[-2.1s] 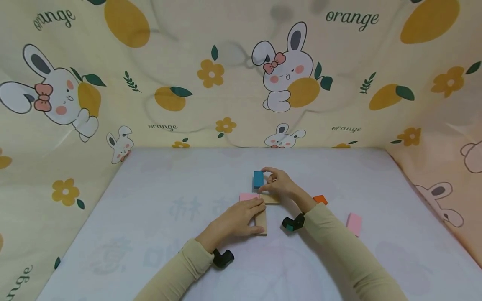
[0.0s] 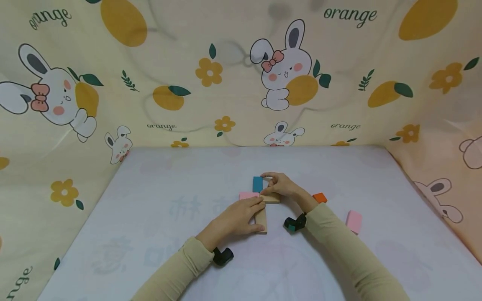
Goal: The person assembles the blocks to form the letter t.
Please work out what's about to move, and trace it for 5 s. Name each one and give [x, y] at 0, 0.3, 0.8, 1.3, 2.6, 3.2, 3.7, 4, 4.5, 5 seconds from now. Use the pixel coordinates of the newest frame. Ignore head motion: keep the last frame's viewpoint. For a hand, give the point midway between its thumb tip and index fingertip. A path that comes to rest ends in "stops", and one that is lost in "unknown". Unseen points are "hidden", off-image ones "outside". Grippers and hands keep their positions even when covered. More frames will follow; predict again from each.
right hand: [267, 184] [267, 182] [267, 182] [268, 181] [284, 192] [296, 195] [306, 195] [312, 194] [321, 196] [327, 195]

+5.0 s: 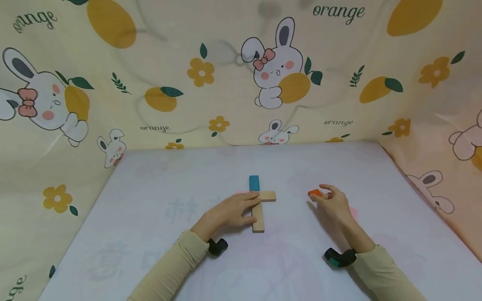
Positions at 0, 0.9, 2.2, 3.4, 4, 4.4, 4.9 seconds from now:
orange square block: [315, 194] [315, 195] [310, 194] [295, 199] [289, 206] [286, 210] [284, 213]
right hand: [322, 191] [322, 196] [316, 195] [302, 200] [295, 207] [293, 211] [291, 214]

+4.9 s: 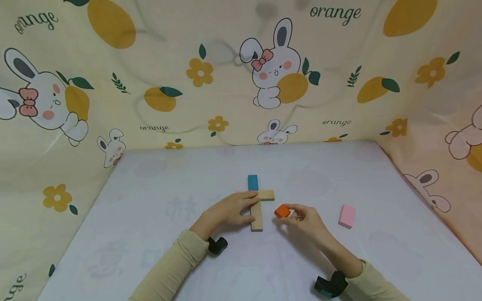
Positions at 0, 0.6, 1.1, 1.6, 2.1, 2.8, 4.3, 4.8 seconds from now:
orange square block: [282, 212] [279, 216] [277, 219] [276, 223] [273, 227] [270, 232] [266, 237] [266, 238]
right hand: [289, 212] [286, 216] [284, 219] [283, 223] [280, 227] [277, 233] [272, 238] [271, 238]

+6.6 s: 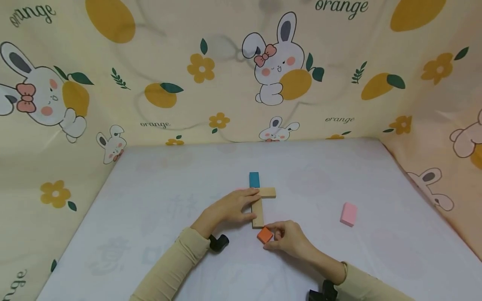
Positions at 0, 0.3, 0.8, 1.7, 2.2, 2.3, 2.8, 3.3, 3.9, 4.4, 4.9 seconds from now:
right hand: [271, 237] [270, 236] [271, 237] [283, 231] [294, 226] [297, 224] [312, 214] [328, 207] [344, 204] [352, 200] [358, 199]

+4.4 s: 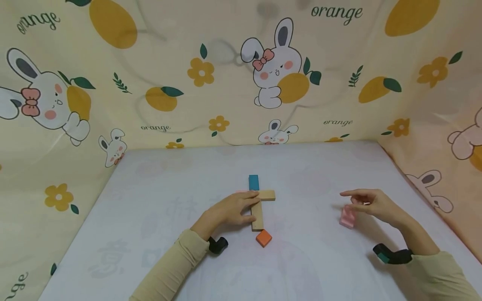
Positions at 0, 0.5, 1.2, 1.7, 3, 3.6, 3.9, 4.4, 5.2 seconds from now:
pink block: [348, 217] [348, 217] [348, 217] [348, 215] [344, 215] [339, 211] [335, 211] [329, 210] [321, 212]
right hand: [350, 202] [356, 201] [358, 210] [356, 211] [356, 215] [352, 213] [347, 212] [341, 211] [333, 214]

